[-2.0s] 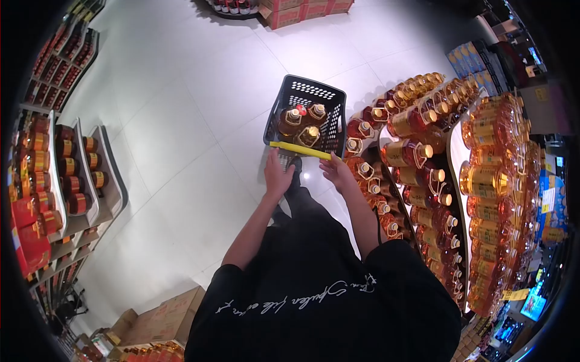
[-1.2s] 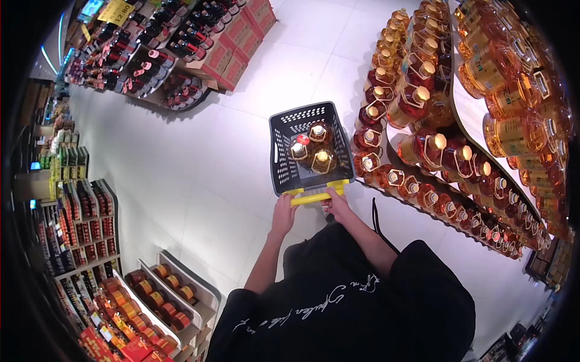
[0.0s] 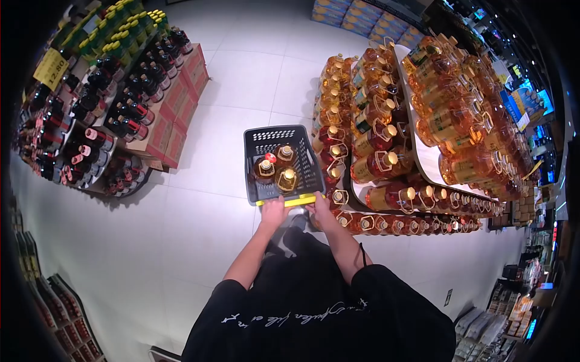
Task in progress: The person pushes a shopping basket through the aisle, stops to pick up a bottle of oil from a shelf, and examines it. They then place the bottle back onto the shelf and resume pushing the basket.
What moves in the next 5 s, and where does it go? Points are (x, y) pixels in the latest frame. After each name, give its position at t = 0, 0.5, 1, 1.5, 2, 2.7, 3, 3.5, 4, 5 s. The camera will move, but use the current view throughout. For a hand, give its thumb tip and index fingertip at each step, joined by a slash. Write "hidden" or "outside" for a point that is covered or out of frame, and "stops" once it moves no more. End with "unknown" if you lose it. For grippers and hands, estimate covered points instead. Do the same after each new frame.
black shopping basket with yellow handle: (283, 166) (290, 145) (301, 117) (305, 95) (300, 72) (297, 52) (301, 42) (311, 29) (313, 26) (319, 12)
left hand: (293, 207)/(280, 203) (294, 187)/(282, 183) (294, 154)/(280, 152) (295, 123)/(282, 117) (295, 96)/(283, 92) (295, 70)/(286, 66) (296, 57)/(287, 54) (297, 35)/(290, 33) (297, 33)/(291, 34) (311, 15)/(302, 16)
right hand: (314, 191)/(312, 193) (314, 176)/(312, 178) (309, 145)/(308, 150) (306, 114)/(304, 121) (306, 92)/(301, 102) (308, 69)/(306, 75) (308, 57)/(305, 63) (310, 38)/(307, 44) (312, 29)/(318, 36) (320, 19)/(318, 23)

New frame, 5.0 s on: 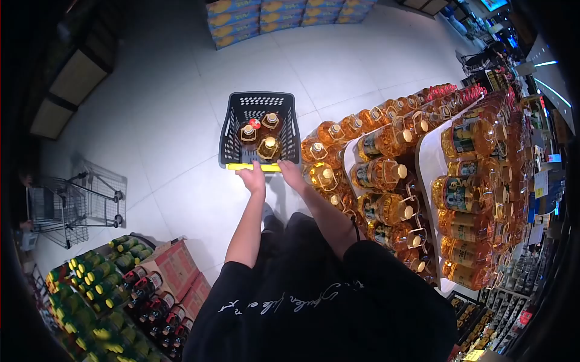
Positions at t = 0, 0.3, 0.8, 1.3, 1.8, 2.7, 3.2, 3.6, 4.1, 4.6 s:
black shopping basket with yellow handle: (260, 130) (263, 115) (282, 85) (298, 72) (300, 65) (311, 42) (313, 40) (329, 39) (351, 42) (371, 46)
left hand: (255, 161)/(242, 167) (253, 142)/(239, 149) (251, 111)/(242, 113) (262, 87)/(247, 86) (264, 80)/(258, 82) (288, 54)/(282, 50) (288, 49)/(288, 49) (300, 43)/(301, 44) (323, 41)/(320, 40) (343, 42)/(338, 40)
right hand: (279, 162)/(279, 165) (277, 146)/(275, 149) (271, 120)/(275, 123) (273, 100)/(277, 107) (272, 95)/(278, 98) (288, 65)/(293, 69) (298, 62)/(301, 67) (309, 57)/(310, 60) (331, 50)/(330, 53) (348, 46)/(348, 49)

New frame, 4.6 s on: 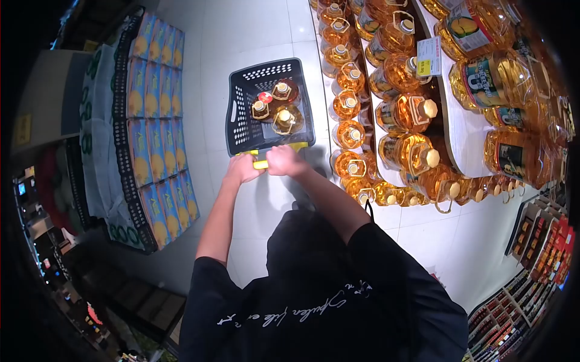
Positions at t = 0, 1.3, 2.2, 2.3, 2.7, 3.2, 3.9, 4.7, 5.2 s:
black shopping basket with yellow handle: (269, 107) (237, 27) outside outside outside outside outside outside outside
left hand: (264, 170)/(255, 166) (244, 67)/(240, 66) (241, 6)/(236, 9) (241, 2)/(236, 5) outside outside outside outside outside
right hand: (273, 165)/(277, 162) (260, 65)/(265, 64) (252, 4)/(256, 4) outside outside outside outside outside outside

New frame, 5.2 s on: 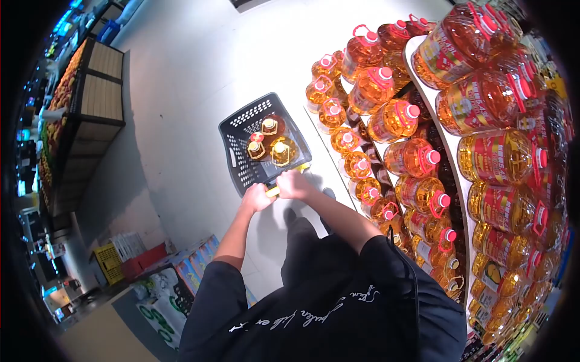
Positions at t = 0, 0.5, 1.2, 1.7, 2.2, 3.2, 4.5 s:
black shopping basket with yellow handle: (264, 144) (257, 147) (250, 174) (268, 217) (278, 238) (287, 223) (315, 271)
left hand: (274, 197)/(267, 196) (277, 199)/(274, 195) (278, 223)/(273, 217) (263, 256)/(260, 247) (241, 267)/(238, 256) (224, 223)/(223, 218) (292, 235)/(298, 221)
right hand: (280, 187)/(283, 184) (280, 189)/(284, 185) (285, 214)/(289, 211) (271, 255)/(274, 251) (241, 274)/(251, 265) (218, 254)/(230, 247) (263, 248)/(267, 245)

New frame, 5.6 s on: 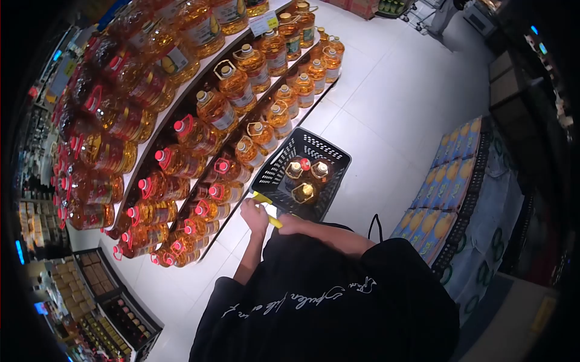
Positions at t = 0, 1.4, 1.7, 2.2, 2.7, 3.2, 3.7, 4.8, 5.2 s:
black shopping basket with yellow handle: (303, 175) (337, 127) (360, 114) (383, 93) (392, 75) (385, 53) (383, 46) (392, 19) (384, 9)
left hand: (261, 205)/(258, 202) (306, 154)/(303, 151) (329, 137)/(327, 134) (357, 112)/(353, 109) (373, 92)/(369, 90) (390, 69)/(388, 66) (395, 64)/(391, 65) (397, 31)/(392, 32) (396, 21)/(392, 23)
right hand: (281, 230)/(282, 226) (316, 164)/(319, 164) (341, 147)/(343, 148) (366, 122)/(366, 123) (386, 98)/(387, 100) (398, 81)/(398, 82) (402, 69)/(402, 70) (403, 34)/(403, 35) (401, 24)/(402, 25)

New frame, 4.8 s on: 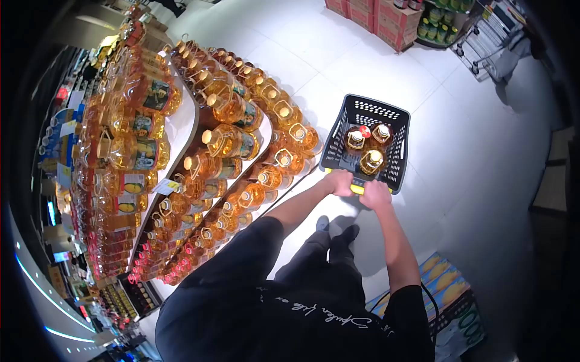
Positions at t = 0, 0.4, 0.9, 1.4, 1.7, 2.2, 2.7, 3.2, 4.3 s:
black shopping basket with yellow handle: (367, 143) (365, 106) (352, 83) (349, 54) (342, 36) (317, 21) (286, 14) (271, 12) (256, 3)
left hand: (349, 194)/(344, 188) (367, 158)/(361, 154) (371, 131)/(368, 132) (375, 92)/(371, 93) (369, 65)/(362, 68) (340, 38)/(336, 42) (309, 21)/(308, 24) (292, 13)/(291, 15) (271, 5)/(271, 8)
right hand: (365, 195)/(368, 192) (383, 157)/(386, 155) (387, 128)/(392, 129) (386, 87)/(390, 86) (376, 64)/(378, 63) (347, 32)/(348, 33) (317, 16)/(318, 18) (300, 10)/(302, 10) (277, 2)/(280, 1)

